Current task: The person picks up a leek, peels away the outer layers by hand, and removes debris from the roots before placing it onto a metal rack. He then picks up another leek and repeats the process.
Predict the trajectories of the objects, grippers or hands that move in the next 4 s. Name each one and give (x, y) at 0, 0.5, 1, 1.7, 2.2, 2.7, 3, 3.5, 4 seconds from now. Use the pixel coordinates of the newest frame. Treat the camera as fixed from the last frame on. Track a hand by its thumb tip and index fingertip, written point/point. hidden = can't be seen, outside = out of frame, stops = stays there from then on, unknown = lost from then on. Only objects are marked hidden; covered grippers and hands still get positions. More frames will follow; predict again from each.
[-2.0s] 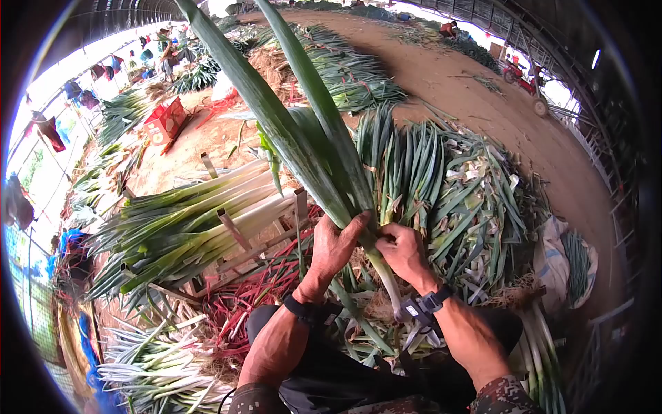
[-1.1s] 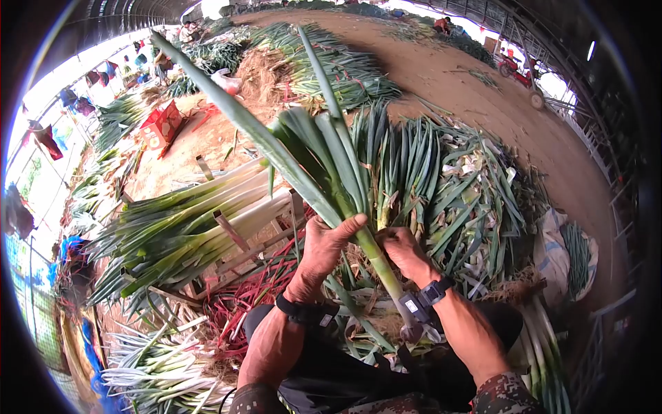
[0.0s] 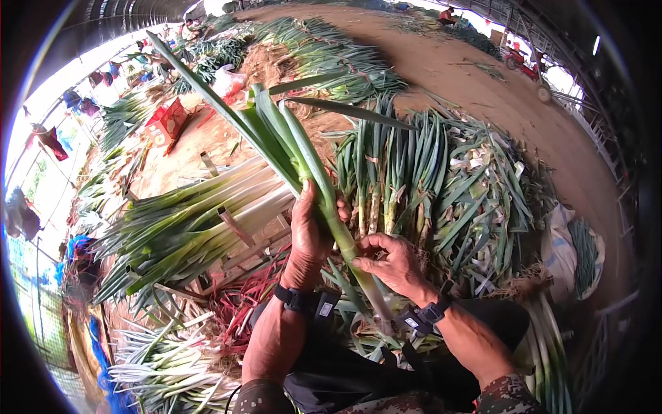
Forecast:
long leek with green leaves: (326, 207) (327, 207) (320, 210) (300, 207) (281, 199) (275, 204) (277, 204) (266, 211) (268, 205)
left hand: (305, 181)/(329, 177) (307, 180)/(330, 184) (300, 177)/(316, 181) (268, 168)/(288, 172) (244, 175)/(268, 171) (246, 184)/(261, 182) (251, 182)/(266, 183) (229, 186)/(243, 186) (235, 176)/(262, 169)
right hand: (356, 261)/(360, 250) (356, 259)/(364, 247) (365, 299)/(368, 291) (386, 305)/(388, 292) (393, 292)/(398, 285) (386, 309)/(403, 300) (388, 298)/(402, 299) (426, 312)/(426, 301) (373, 286)/(363, 291)

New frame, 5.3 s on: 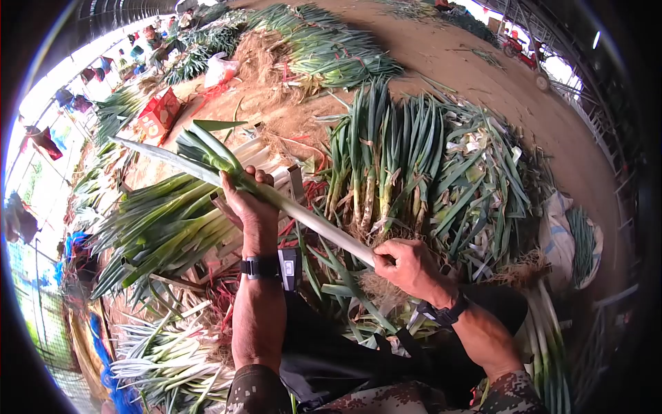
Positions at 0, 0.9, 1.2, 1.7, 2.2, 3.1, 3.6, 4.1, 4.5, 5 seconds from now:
long leek with green leaves: (264, 191) (244, 202) (247, 197) (248, 199) (249, 200) (256, 197) (253, 197) (262, 194) stops
left hand: (220, 173)/(243, 170) (196, 171)/(228, 143) (197, 173)/(228, 146) (194, 176)/(223, 152) (202, 177)/(228, 161) (203, 178)/(226, 161) (199, 179)/(225, 157) (206, 175)/(226, 160) (204, 175)/(223, 163) (209, 174)/(224, 166)
right hand: (378, 259)/(381, 253) (417, 254)/(415, 259) (396, 281)/(394, 265) (399, 278)/(396, 260) (407, 285)/(411, 286) (390, 275)/(392, 260) (379, 278)/(385, 272) (381, 271)/(381, 266) (380, 271)/(382, 264) (384, 266)/(387, 264)

